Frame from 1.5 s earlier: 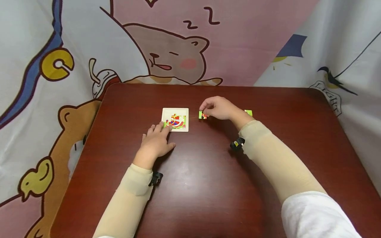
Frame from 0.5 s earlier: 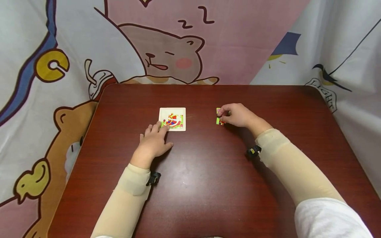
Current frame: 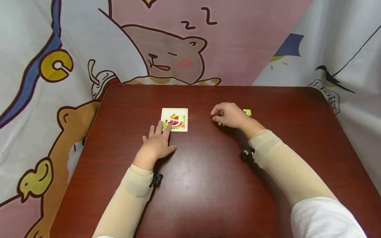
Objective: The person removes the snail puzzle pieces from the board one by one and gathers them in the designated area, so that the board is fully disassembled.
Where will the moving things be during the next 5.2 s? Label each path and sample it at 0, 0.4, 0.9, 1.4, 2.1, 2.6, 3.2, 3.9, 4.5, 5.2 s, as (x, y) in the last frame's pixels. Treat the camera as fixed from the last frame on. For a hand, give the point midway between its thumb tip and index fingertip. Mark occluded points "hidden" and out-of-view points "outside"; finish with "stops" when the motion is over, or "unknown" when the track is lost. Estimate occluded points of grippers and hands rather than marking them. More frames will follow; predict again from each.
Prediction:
right hand: (217, 117) (187, 115) (176, 119) stops

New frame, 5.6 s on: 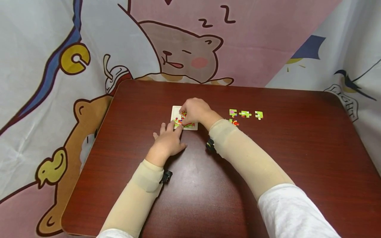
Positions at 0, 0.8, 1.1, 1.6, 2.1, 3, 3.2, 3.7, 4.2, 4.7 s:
red and yellow multicolored puzzle piece: (184, 114) (183, 115) (184, 115) (184, 116) (184, 116) (189, 120) (188, 123) (187, 123) (188, 123) (190, 121)
right hand: (185, 118) (184, 119) (187, 116) (190, 115) (189, 116) (192, 115) (192, 114) (192, 123) (194, 124) (197, 122)

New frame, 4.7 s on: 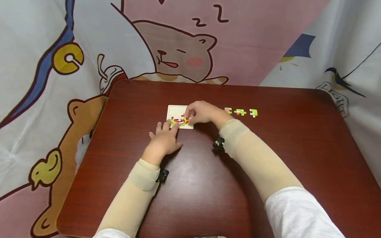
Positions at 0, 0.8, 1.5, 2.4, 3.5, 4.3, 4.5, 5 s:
red and yellow multicolored puzzle piece: (186, 120) (237, 114) (243, 121) stops
right hand: (192, 121) (242, 116) (250, 122) (249, 122) (192, 113) (190, 117) stops

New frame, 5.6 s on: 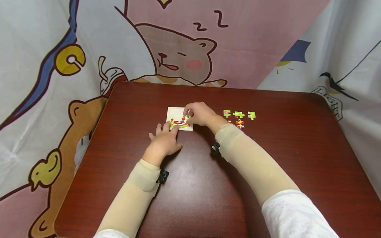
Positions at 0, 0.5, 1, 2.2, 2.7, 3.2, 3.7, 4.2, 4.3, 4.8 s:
green and white puzzle piece: (187, 118) (186, 119) (189, 119) (251, 123) stops
left hand: (184, 135) (184, 135) (185, 136) (186, 135) (198, 136) stops
right hand: (190, 119) (190, 119) (194, 119) (254, 121) (256, 122) (257, 122) (255, 119) (216, 113) (206, 114) (180, 118)

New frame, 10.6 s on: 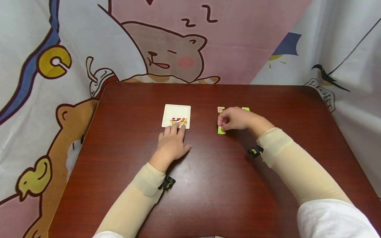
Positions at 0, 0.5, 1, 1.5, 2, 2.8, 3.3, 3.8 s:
right hand: (226, 128) (228, 129) (227, 129) (213, 123) (180, 118) stops

